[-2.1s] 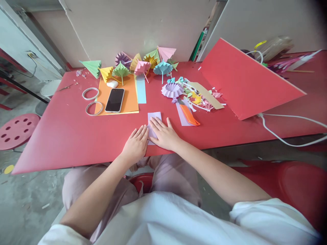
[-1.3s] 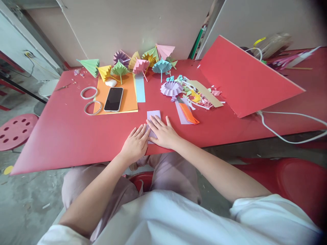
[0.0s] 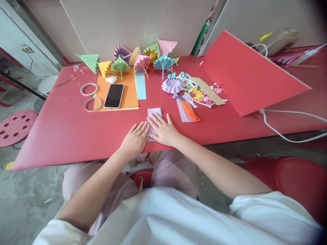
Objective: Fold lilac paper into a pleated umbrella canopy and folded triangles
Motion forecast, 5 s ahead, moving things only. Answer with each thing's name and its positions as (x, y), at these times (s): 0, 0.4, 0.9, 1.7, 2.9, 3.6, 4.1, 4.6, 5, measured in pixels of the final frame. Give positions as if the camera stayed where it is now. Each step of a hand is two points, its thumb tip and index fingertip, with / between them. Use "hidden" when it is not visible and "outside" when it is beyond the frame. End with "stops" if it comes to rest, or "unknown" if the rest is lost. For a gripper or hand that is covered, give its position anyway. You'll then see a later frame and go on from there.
right hand: (147, 134)/(147, 118) (147, 133)/(147, 118) (147, 133)/(148, 117) (147, 132)/(147, 117) (152, 124)/(148, 115) (151, 124)/(149, 114) unknown

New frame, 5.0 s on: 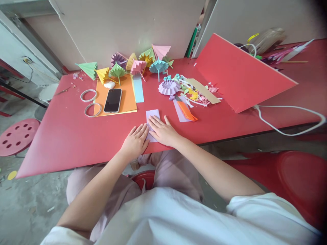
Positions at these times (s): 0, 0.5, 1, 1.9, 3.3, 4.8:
left hand: (148, 139)/(149, 128) (147, 139)/(149, 128) (147, 139)/(148, 128) (146, 141)/(146, 129) (146, 128)/(152, 130) (153, 126)/(154, 128)
right hand: (150, 130)/(147, 120) (148, 131)/(147, 119) (149, 132)/(147, 120) (147, 134)/(147, 119) (145, 137)/(147, 119) (155, 145)/(151, 139)

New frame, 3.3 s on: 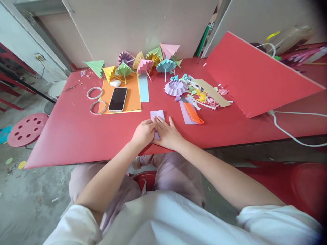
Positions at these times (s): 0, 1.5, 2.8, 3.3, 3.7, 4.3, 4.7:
left hand: (150, 128)/(155, 131) (156, 126)/(158, 128) (160, 127)/(158, 129) (161, 127)/(158, 130) (161, 128)/(158, 131) (161, 128)/(157, 131) (158, 129)/(158, 129)
right hand: (148, 137)/(151, 119) (158, 146)/(154, 139) (172, 138)/(163, 136) (175, 145)/(164, 143) (173, 133)/(165, 130) (172, 119)/(164, 114) (169, 115)/(163, 109)

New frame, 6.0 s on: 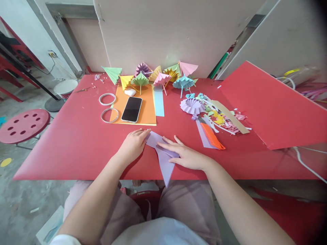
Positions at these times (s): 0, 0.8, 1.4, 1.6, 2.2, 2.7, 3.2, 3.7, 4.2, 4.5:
lilac folded paper sheet: (164, 153) (164, 148) (169, 147) (172, 142) (175, 147) stops
left hand: (144, 139)/(150, 130) (151, 147)/(159, 147) (159, 155)/(166, 155) (158, 155)/(165, 155) (168, 145)/(167, 142) (168, 146)/(166, 136) (172, 152)/(170, 138) (172, 150)/(170, 138) (169, 144)/(166, 133) (169, 144)/(169, 136)
right hand: (171, 159)/(158, 143) (165, 151)/(160, 139) (177, 138)/(174, 128) (186, 134)/(186, 125) (190, 142)/(193, 132) (191, 141)/(196, 131) (183, 146)/(199, 129) (184, 147)/(185, 134) (184, 147)/(183, 136) (184, 147)/(181, 140)

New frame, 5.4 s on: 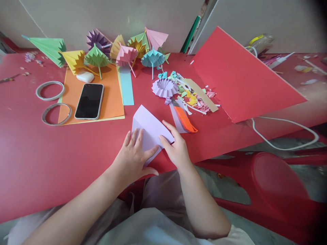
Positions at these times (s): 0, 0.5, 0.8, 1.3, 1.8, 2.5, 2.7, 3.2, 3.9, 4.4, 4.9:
lilac folded paper sheet: (149, 136) (148, 148) (144, 149) (144, 140) (145, 141) (141, 142) (142, 141) (149, 140) stops
left hand: (157, 171)/(159, 146) (155, 158)/(150, 141) (142, 151)/(145, 149) (133, 156)/(138, 153) (142, 155)/(146, 145) (160, 172)/(156, 152) (159, 173)/(154, 154) (163, 175)/(158, 154) (164, 177)/(161, 151) (161, 175)/(162, 151) (160, 175)/(161, 151)
right hand: (161, 136)/(161, 122) (157, 140)/(151, 137) (153, 144)/(145, 141) (143, 158)/(147, 139) (155, 144)/(149, 134) (151, 138)/(150, 138) (152, 138)/(154, 141) (159, 138)/(160, 140) (153, 134)/(153, 138) stops

